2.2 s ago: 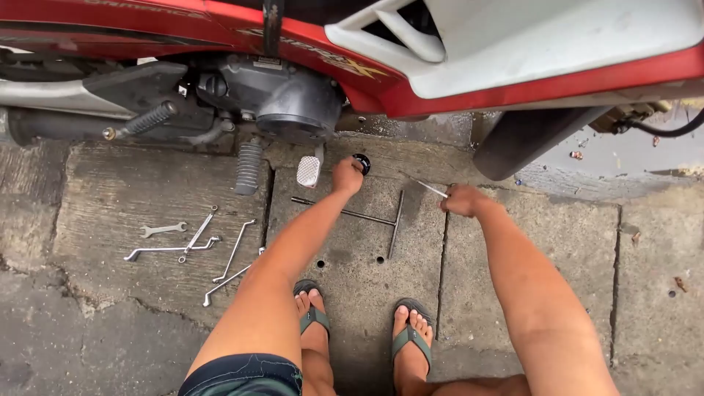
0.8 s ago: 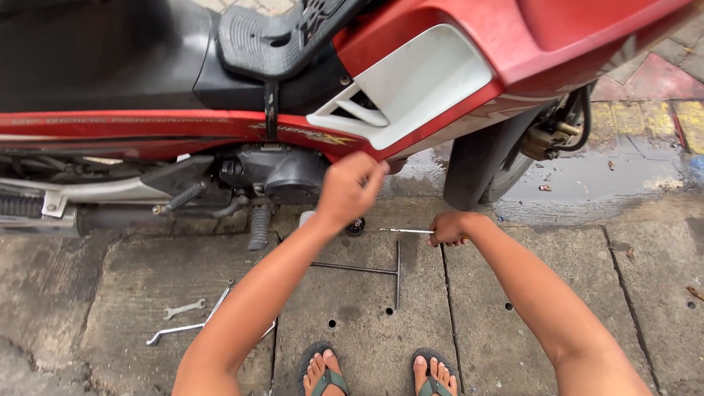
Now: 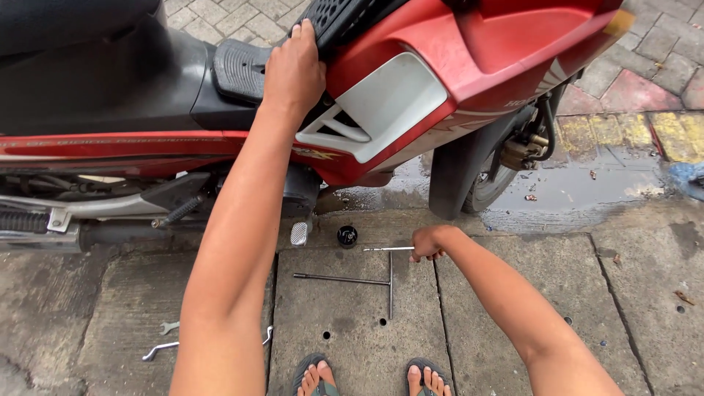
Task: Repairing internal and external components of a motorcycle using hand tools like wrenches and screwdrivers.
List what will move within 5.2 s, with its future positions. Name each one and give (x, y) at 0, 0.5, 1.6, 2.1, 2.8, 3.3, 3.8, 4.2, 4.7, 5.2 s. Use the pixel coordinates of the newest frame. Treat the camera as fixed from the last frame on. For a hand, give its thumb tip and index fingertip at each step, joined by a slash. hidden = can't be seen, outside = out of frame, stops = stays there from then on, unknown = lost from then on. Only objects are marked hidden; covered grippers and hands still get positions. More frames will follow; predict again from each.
yellow-handled screwdriver: (405, 249) (378, 246) (344, 267) (348, 247) stops
silver offset ring wrench: (238, 329) (238, 329) (238, 329) (238, 329) (238, 329) (238, 329) (190, 355) (161, 346) (214, 316) (250, 315)
left hand: (314, 58)/(304, 19) (283, 252)/(278, 209) (280, 229)/(272, 205) (254, 236)/(250, 214) (202, 351)/(191, 318) outside/(113, 380) (118, 385)/(88, 368) (60, 366)/(59, 339) (85, 351)/(64, 332) (63, 387)/(48, 373)
right hand: (413, 261)/(420, 260) (385, 255)/(393, 254) (344, 271)/(345, 265) (312, 298)/(311, 293) (273, 341)/(271, 332) (244, 329)/(240, 325) (214, 351)/(213, 348) (186, 347)/(181, 347) (232, 305)/(234, 304) (258, 311)/(250, 300)

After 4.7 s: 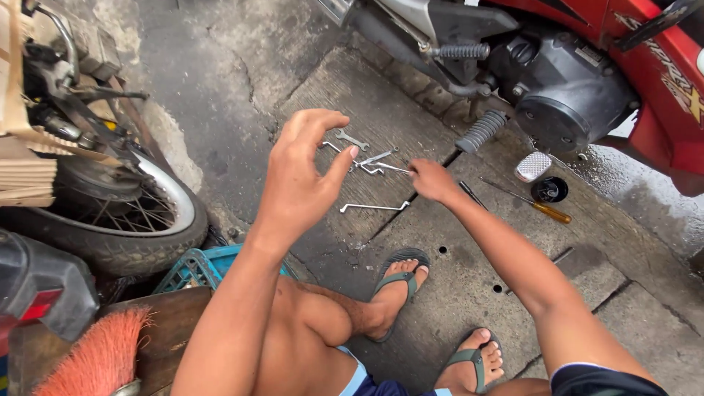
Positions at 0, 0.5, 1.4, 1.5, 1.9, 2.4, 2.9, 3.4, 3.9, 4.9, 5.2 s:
silver offset ring wrench: (391, 167) (411, 187) stops
long silver offset ring wrench: (375, 157) (375, 157) (359, 140) (358, 135) (434, 116) outside outside hidden hidden hidden hidden
left hand: (349, 149)/(347, 120) (318, 160)/(314, 140) (354, 178)/(348, 150) (362, 178)/(354, 143) (414, 131)/(414, 103) outside outside outside outside unknown
right hand: (410, 171)/(409, 170) (414, 188)/(414, 173) (363, 151)/(369, 145) (362, 142)/(363, 137) (431, 120)/(428, 101) outside outside outside unknown

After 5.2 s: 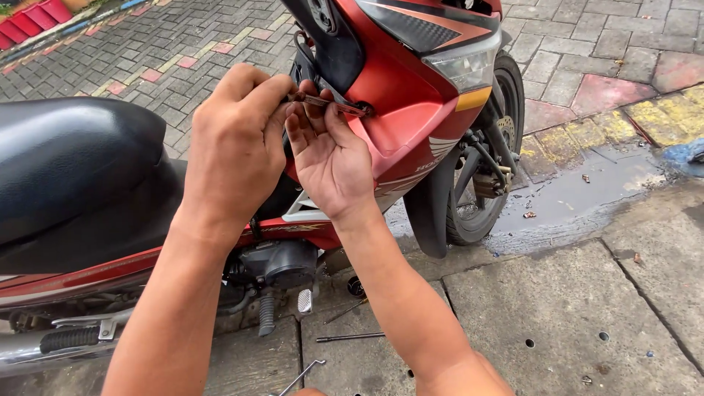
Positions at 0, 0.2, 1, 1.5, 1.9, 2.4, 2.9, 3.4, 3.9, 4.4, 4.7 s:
long silver offset ring wrench: (324, 103) (324, 100) (313, 118) (323, 141) (325, 143) (307, 144) (297, 139) (75, 86) hidden hidden hidden
left hand: (284, 99)/(290, 92) (278, 94)/(288, 94) (249, 118)/(264, 118) (270, 175)/(281, 173) (264, 173)/(280, 176) (264, 171)/(264, 169) (273, 167)/(252, 158) outside unknown
right hand: (330, 106)/(321, 93) (330, 103)/(321, 89) (322, 116)/(311, 108) (324, 141)/(313, 136) (327, 143)/(319, 140) (316, 139)/(307, 136) (306, 136)/(292, 134) (132, 109)/(146, 95) unknown

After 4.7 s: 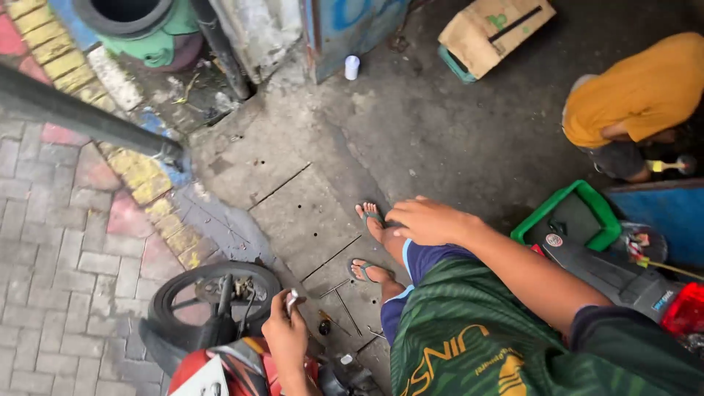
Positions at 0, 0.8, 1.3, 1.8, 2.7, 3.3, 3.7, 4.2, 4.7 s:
long silver offset ring wrench: (290, 301) (439, 25) outside outside outside outside outside outside outside
flat steel ruler: hidden hidden outside outside outside (486, 27) (473, 56) stops
left hand: (291, 303)/(293, 292) (426, 27)/(448, 11) outside outside outside outside outside outside outside
right hand: (399, 232)/(393, 224) (495, 50)/(489, 45) outside outside outside outside outside outside outside

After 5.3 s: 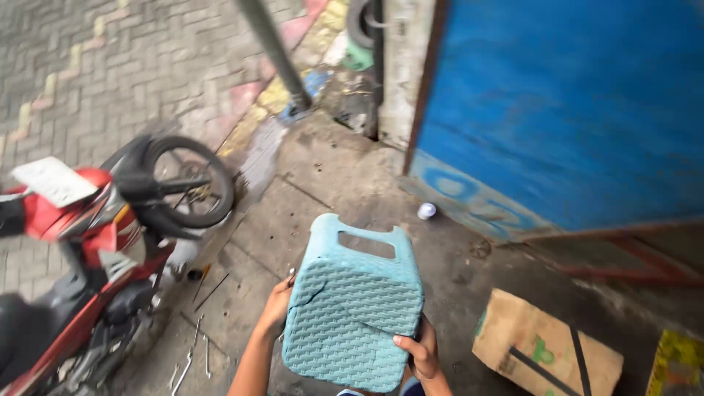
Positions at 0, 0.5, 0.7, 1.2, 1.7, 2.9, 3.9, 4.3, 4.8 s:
long silver offset ring wrench: (289, 278) (229, 241) (215, 232) (187, 263) (167, 327) (150, 338) (161, 307) (93, 299) (128, 312)
light blue plastic stool: (354, 310) (294, 238) (273, 222) (229, 241) (205, 277) (178, 330) (187, 336) stops
left hand: (305, 290)/(313, 278) (234, 239)/(242, 232) (214, 228)/(225, 223) (188, 264)/(195, 261) (166, 332)/(174, 323) (150, 342)/(153, 332) (159, 306)/(156, 299) (92, 303)/(93, 293) (124, 307)/(128, 302)
right hand: (396, 334)/(401, 305) (323, 235)/(331, 220) (295, 211)/(306, 191) (228, 231)/(246, 212) (196, 264)/(215, 246) (218, 306)/(226, 294) (153, 267)/(158, 256) (150, 232)/(157, 224) (132, 250)/(141, 242)

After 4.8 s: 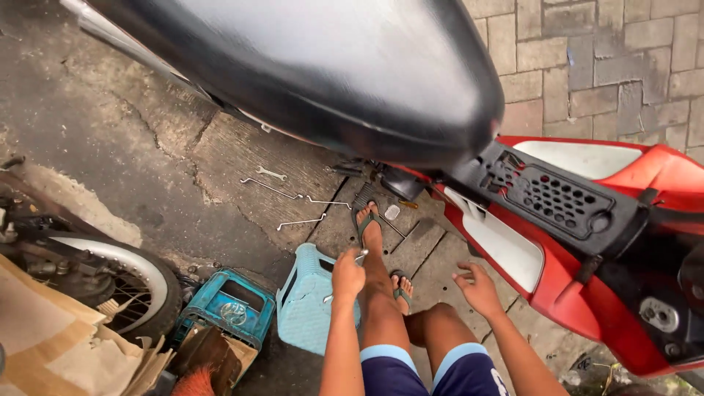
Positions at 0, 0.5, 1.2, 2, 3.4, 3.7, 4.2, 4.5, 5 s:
long silver offset ring wrench: (348, 273) (405, 234) (443, 257) (447, 212) (397, 282) (421, 298) (497, 299) (534, 291) (516, 302)
left hand: (354, 267)/(359, 253) (414, 232)/(422, 216) (459, 253)/(465, 237) (448, 217)/(465, 213) (393, 298)/(418, 297) (435, 309)/(455, 308) (504, 317)/(508, 298) (543, 302)/(545, 293) (516, 319)/(519, 305)
right hand: (453, 274)/(460, 265) (448, 255)/(446, 251) (462, 247)/(453, 238) (370, 288)/(372, 281) (412, 322)/(420, 305) (412, 339)/(424, 319) (479, 308)/(483, 294) (509, 286)/(514, 275) (512, 307)/(511, 296)

